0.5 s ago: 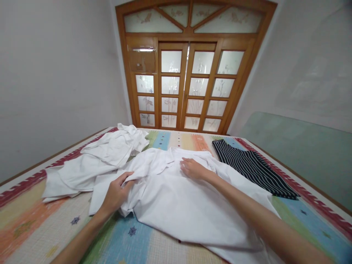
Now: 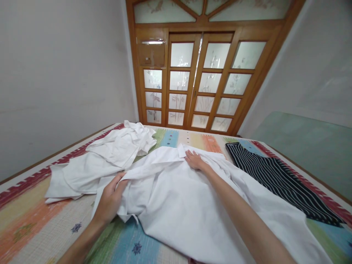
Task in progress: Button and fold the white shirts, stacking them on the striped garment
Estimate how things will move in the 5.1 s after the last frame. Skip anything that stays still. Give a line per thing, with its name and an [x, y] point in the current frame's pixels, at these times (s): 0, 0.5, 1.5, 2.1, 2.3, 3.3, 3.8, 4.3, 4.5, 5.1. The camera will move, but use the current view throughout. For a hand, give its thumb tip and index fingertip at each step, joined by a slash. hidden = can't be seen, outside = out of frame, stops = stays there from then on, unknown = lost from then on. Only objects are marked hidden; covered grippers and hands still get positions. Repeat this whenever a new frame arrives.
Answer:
white button-up shirt: [186, 194] [185, 193] [188, 191] [194, 195] [193, 195] [197, 217] [194, 215] [184, 210] [188, 217] [189, 210]
left hand: [129, 179]/[131, 177] [142, 197]/[138, 191] [149, 242]/[160, 207] [131, 237]/[141, 199] [125, 213]/[132, 191] [112, 208]/[114, 200] [123, 216]/[129, 211] unknown
right hand: [185, 157]/[185, 153] [181, 152]/[183, 150] [193, 156]/[194, 149] [270, 228]/[261, 205] outside/[314, 246] outside [224, 216]/[218, 210] [180, 171]/[183, 166] [184, 172]/[183, 164] [193, 165]/[190, 158]

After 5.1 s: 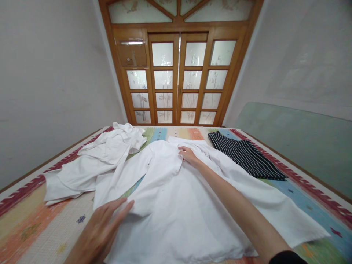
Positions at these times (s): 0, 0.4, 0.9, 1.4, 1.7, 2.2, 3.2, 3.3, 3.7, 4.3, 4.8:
white button-up shirt: [179, 191] [179, 189] [180, 185] [181, 184] [184, 188] [184, 186] [183, 183] [183, 183] [182, 182] [184, 188] [185, 191]
left hand: [117, 221]/[133, 206] [151, 209]/[150, 215] [175, 235]/[170, 235] [149, 196]/[149, 190] [113, 176]/[110, 174] [92, 153]/[91, 155] [144, 146]/[142, 145] [152, 151]/[150, 149] [163, 163]/[157, 155] stops
right hand: [180, 154]/[177, 150] [180, 148]/[177, 144] [180, 147]/[175, 147] [174, 144]/[172, 143] [171, 151]/[173, 147] [170, 152]/[173, 147] [170, 152]/[174, 146] [170, 152]/[174, 146] [174, 152]/[175, 147] [174, 196]/[167, 184] outside/[171, 228]

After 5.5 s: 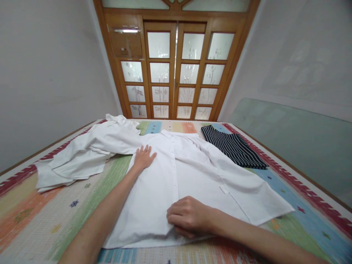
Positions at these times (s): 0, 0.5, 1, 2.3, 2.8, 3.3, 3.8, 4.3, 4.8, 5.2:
left hand: [155, 154]/[150, 147] [155, 154]/[150, 147] [154, 154]/[151, 147] [182, 151]/[180, 145] [184, 157]/[183, 159] [176, 154]/[175, 157] [178, 154]/[179, 156] [177, 156]/[174, 157] [177, 151]/[174, 141] [173, 152]/[178, 147]
right hand: [176, 226]/[178, 229] [198, 163]/[197, 163] [243, 173]/[251, 177] [192, 234]/[176, 208] [198, 148]/[196, 149] [186, 137]/[188, 133] [190, 134]/[187, 130] [194, 142]/[192, 140] [181, 147]/[180, 143] [195, 129]/[194, 129]

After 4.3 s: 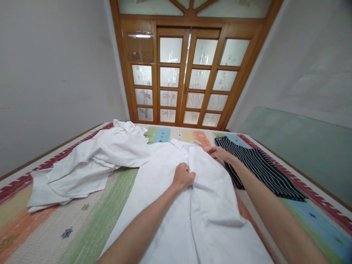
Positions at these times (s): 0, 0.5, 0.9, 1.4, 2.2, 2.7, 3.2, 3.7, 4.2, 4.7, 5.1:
left hand: [191, 174]/[187, 175] [191, 167]/[187, 155] [185, 168]/[191, 162] [185, 169]/[190, 164] [186, 168]/[190, 167] [188, 169]/[190, 169] [186, 167]/[188, 168] [186, 167]/[188, 167] [185, 168]/[188, 165] [184, 163]/[188, 166] [185, 167]/[188, 165]
right hand: [209, 156]/[207, 154] [195, 161]/[193, 157] [211, 142]/[210, 141] [214, 150]/[212, 151] [231, 138]/[230, 136] [250, 152]/[248, 153] [203, 147]/[205, 151] [203, 155]/[204, 153] [207, 147]/[207, 145] [189, 149]/[187, 148] [189, 145]/[188, 144]

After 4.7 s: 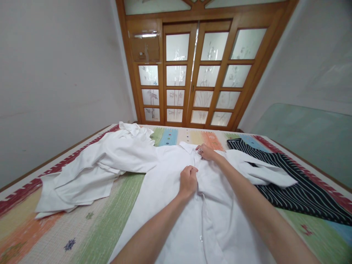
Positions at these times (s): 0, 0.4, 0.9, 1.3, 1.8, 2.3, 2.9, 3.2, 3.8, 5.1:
left hand: [194, 170]/[199, 173] [195, 173]/[198, 172] [195, 177]/[201, 175] [197, 177]/[203, 176] stops
right hand: [199, 152]/[196, 151] [198, 148]/[197, 146] [203, 154]/[202, 152] [203, 158]/[208, 152] [199, 151]/[209, 148] [214, 153]/[213, 152] [253, 172]/[252, 165] [252, 167]/[266, 152] [262, 157]/[263, 159] unknown

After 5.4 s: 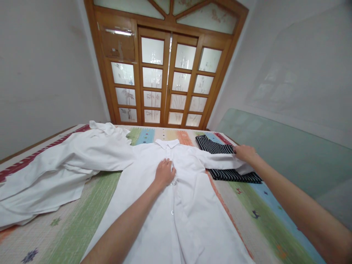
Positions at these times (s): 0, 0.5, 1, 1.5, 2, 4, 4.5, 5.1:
left hand: [173, 168]/[173, 163] [172, 168]/[169, 162] [167, 166]/[169, 166] [166, 165]/[168, 165] [166, 163]/[168, 160] [123, 176]/[127, 168] [122, 175]/[126, 168] [135, 183]/[138, 175]
right hand: [235, 153]/[232, 153] [206, 166]/[207, 165] [209, 158]/[208, 158] [210, 187]/[206, 176] outside/[227, 227] unknown

